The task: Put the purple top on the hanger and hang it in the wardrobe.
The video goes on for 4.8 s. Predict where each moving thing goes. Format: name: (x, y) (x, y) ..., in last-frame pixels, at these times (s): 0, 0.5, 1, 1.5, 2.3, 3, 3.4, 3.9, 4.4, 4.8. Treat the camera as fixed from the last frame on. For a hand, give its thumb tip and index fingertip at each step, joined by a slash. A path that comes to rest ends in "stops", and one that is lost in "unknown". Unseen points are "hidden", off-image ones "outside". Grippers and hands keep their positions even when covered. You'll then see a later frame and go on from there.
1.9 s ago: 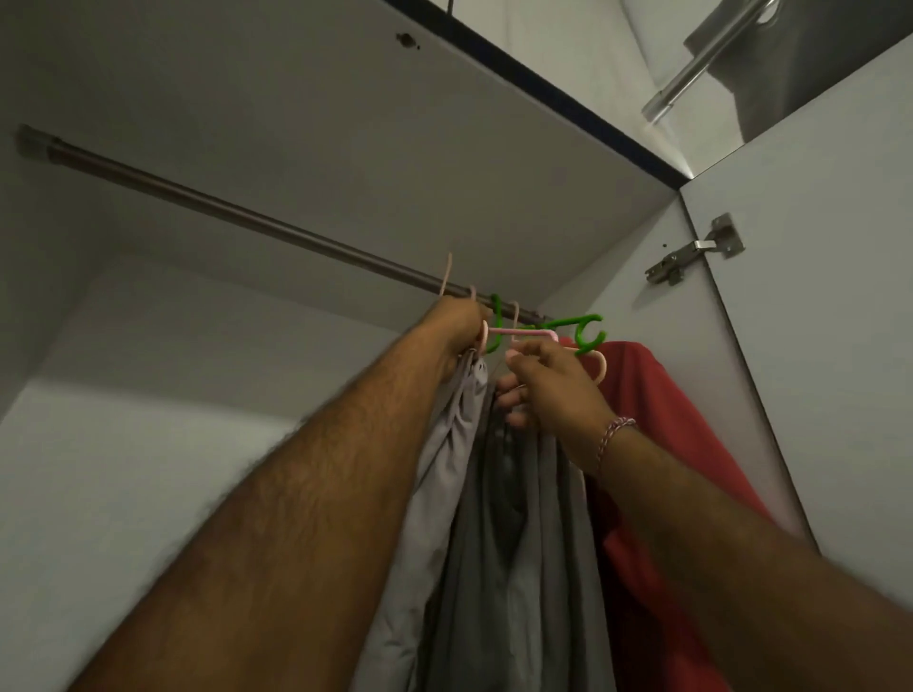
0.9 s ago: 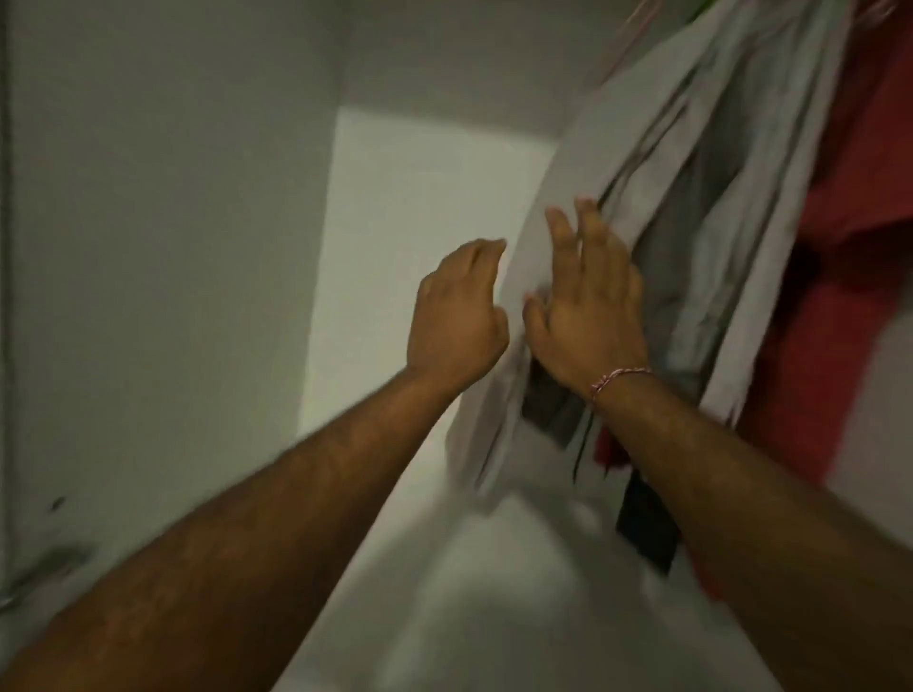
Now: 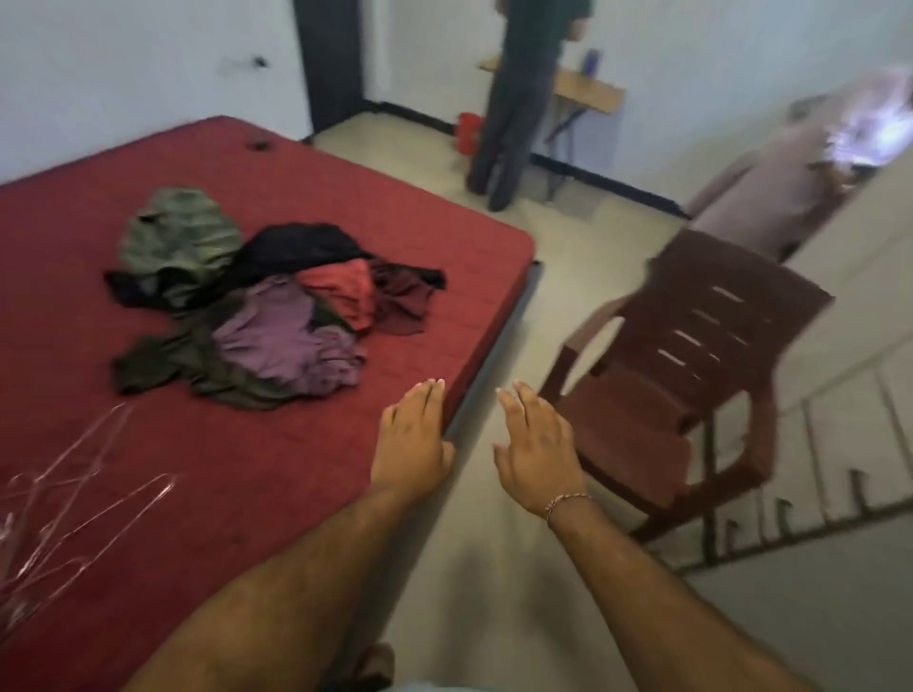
purple top: (288, 337) (288, 337) (288, 320) (272, 314) (62, 511) (32, 545) (92, 523) (123, 535) (144, 537) (218, 527)
left hand: (439, 456)/(438, 397) (232, 414)/(211, 378) (283, 362)/(259, 343) (270, 411)/(230, 404) outside outside outside (71, 599)/(64, 596) (249, 603)/(166, 603) (137, 567)/(150, 565)
right hand: (498, 455)/(504, 399) (307, 389)/(297, 356) (303, 365)/(308, 367) (271, 368)/(263, 372) (88, 454)/(73, 453) (49, 435)/(70, 439) (151, 365)/(167, 355) (168, 483)/(159, 480) (245, 525)/(237, 528) (200, 458)/(188, 464)

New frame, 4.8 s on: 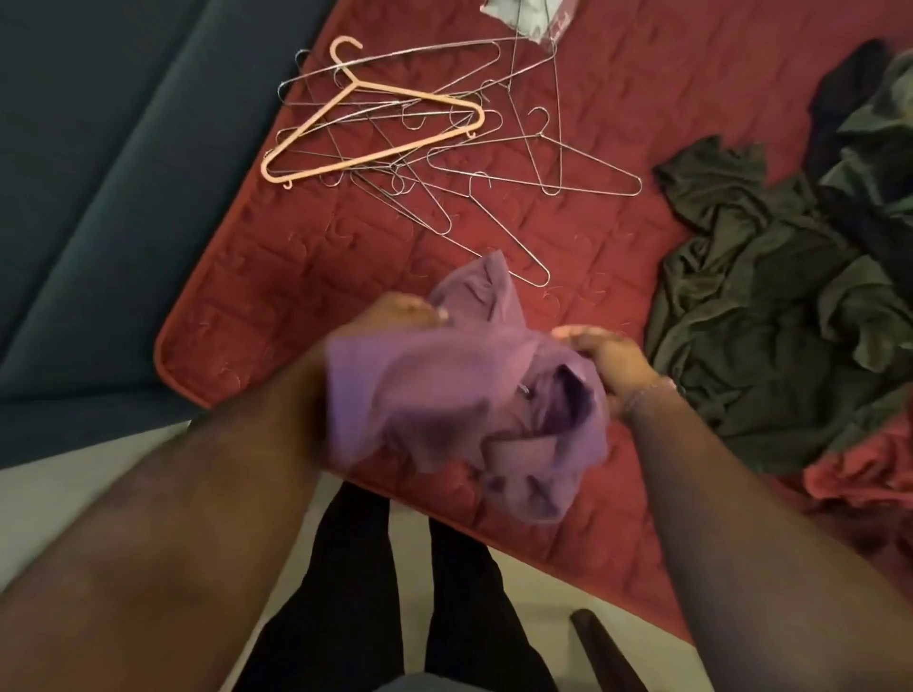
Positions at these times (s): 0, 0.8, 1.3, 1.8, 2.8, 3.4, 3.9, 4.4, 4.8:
purple top: (478, 392) (471, 333) (471, 343) (499, 371) (439, 311) (425, 308) (439, 315) (490, 351) (740, 399)
peach plastic hanger: (368, 123) (368, 123) (368, 123) (368, 123) (368, 123) (379, 135) (381, 158) (453, 191) (840, 35)
left hand: (428, 322)/(432, 332) (447, 384)/(439, 402) (479, 305)/(487, 296) (481, 318)/(467, 290) (379, 201)/(374, 213) (297, 193)/(287, 134) (300, 227)/(298, 197) (268, 239)/(284, 159) (506, 123)/outside
right hand: (566, 352)/(557, 342) (497, 415)/(500, 391) (509, 329)/(513, 268) (640, 303)/(671, 296) (518, 255)/(526, 272) (539, 263)/(534, 244) (526, 303)/(535, 251) (701, 290)/(644, 211) outside

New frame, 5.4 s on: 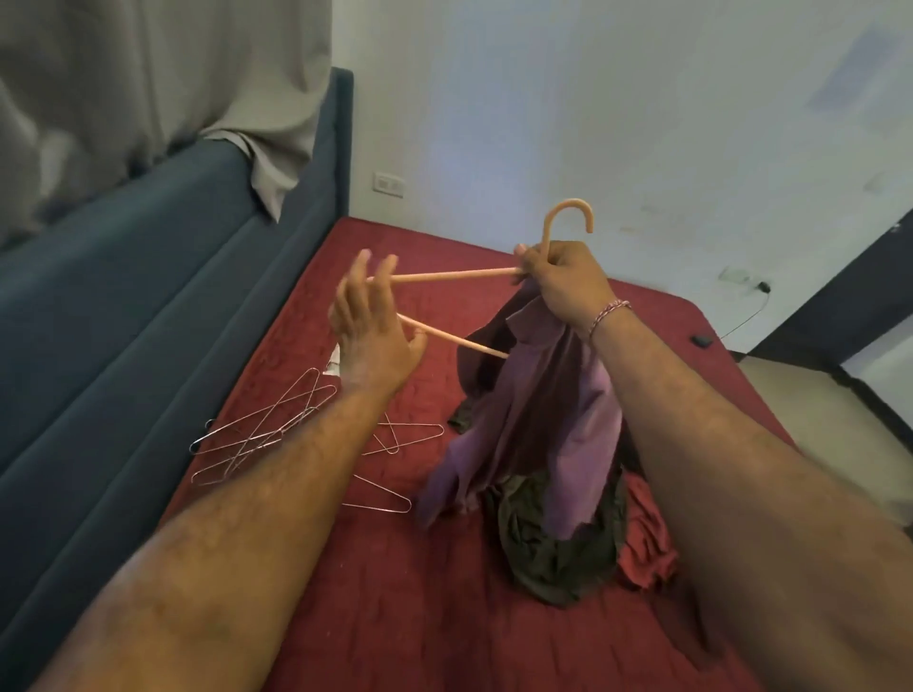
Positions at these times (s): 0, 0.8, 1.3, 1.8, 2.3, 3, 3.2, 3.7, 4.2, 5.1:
purple top: (535, 414) (470, 424) (446, 420) (464, 432) (447, 382) outside hidden hidden hidden hidden
peach plastic hanger: (506, 297) (520, 320) (518, 322) (519, 319) (490, 257) hidden hidden hidden hidden hidden
left hand: (417, 335)/(390, 264) (400, 293)/(414, 296) (457, 258)/(444, 284) (488, 294)/(466, 305) (454, 230)/(450, 224) unknown
right hand: (520, 243)/(513, 280) (558, 309)/(557, 334) (523, 282)/(530, 311) (519, 267)/(514, 285) (544, 260)/(533, 259) unknown

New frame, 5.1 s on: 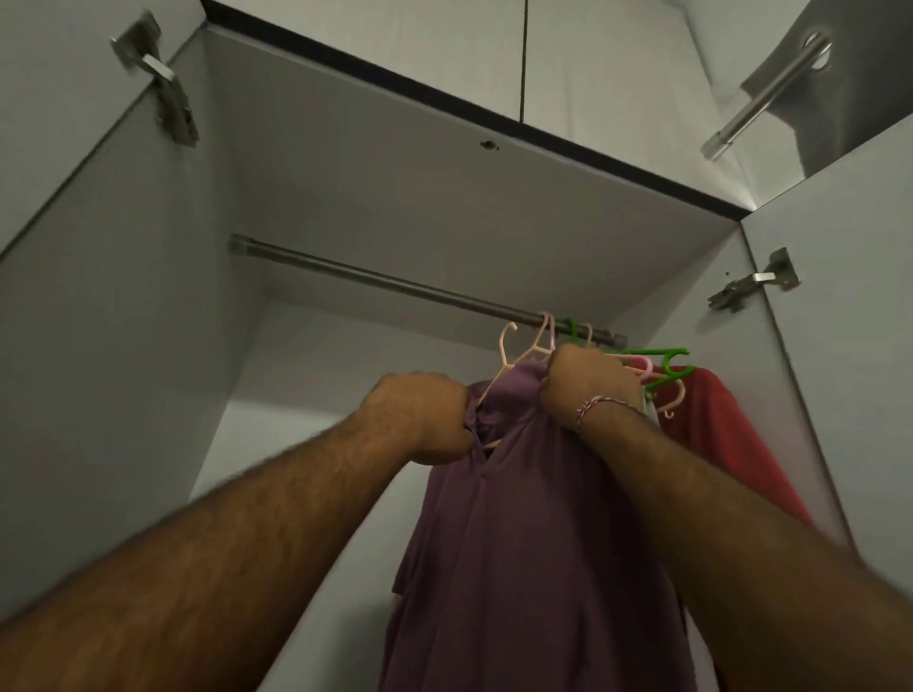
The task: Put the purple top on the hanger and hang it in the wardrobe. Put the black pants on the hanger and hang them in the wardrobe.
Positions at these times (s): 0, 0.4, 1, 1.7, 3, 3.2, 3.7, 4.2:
purple top: (535, 549) (525, 522) (548, 524) (485, 591) hidden hidden hidden hidden
peach plastic hanger: (506, 382) (519, 379) (529, 374) (514, 433) hidden hidden hidden hidden
left hand: (469, 431)/(452, 419) (473, 452)/(457, 439) (490, 471)/(474, 457) (82, 630)/(149, 459) unknown
right hand: (556, 373)/(561, 369) (550, 361)/(553, 358) (568, 365)/(570, 360) (175, 567)/(228, 470) unknown

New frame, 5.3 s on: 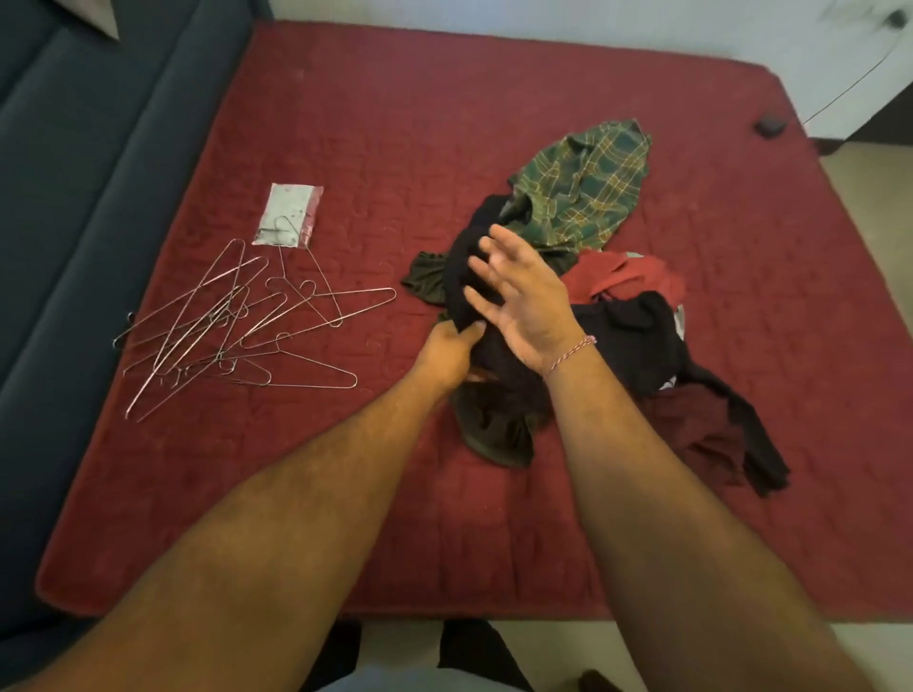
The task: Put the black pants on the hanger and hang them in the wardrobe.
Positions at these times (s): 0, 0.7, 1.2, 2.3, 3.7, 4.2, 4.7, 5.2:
black pants: (606, 342) (432, 368) (522, 264) outside outside outside outside (444, 221)
left hand: (480, 323)/(489, 330) (311, 250)/(308, 245) outside unknown
right hand: (486, 264)/(483, 243) (380, 300)/(358, 286) (444, 56)/(451, 30) unknown

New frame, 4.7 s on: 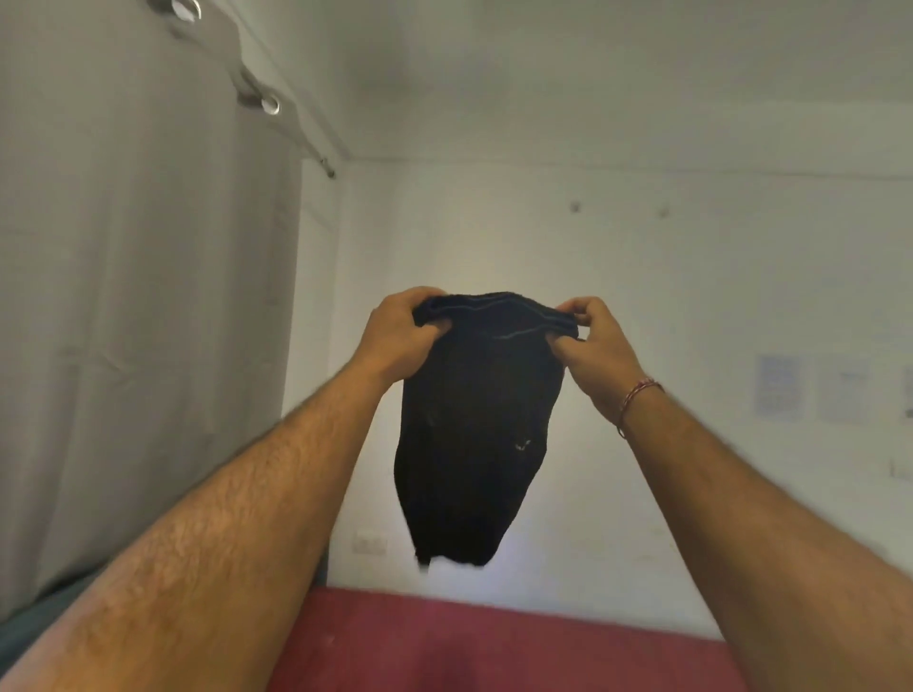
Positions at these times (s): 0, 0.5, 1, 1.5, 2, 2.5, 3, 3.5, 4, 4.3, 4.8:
black pants: (474, 421) outside outside outside stops
left hand: (446, 321)/(453, 303) outside outside outside outside outside outside outside outside outside outside
right hand: (550, 330)/(556, 312) outside outside outside outside outside unknown

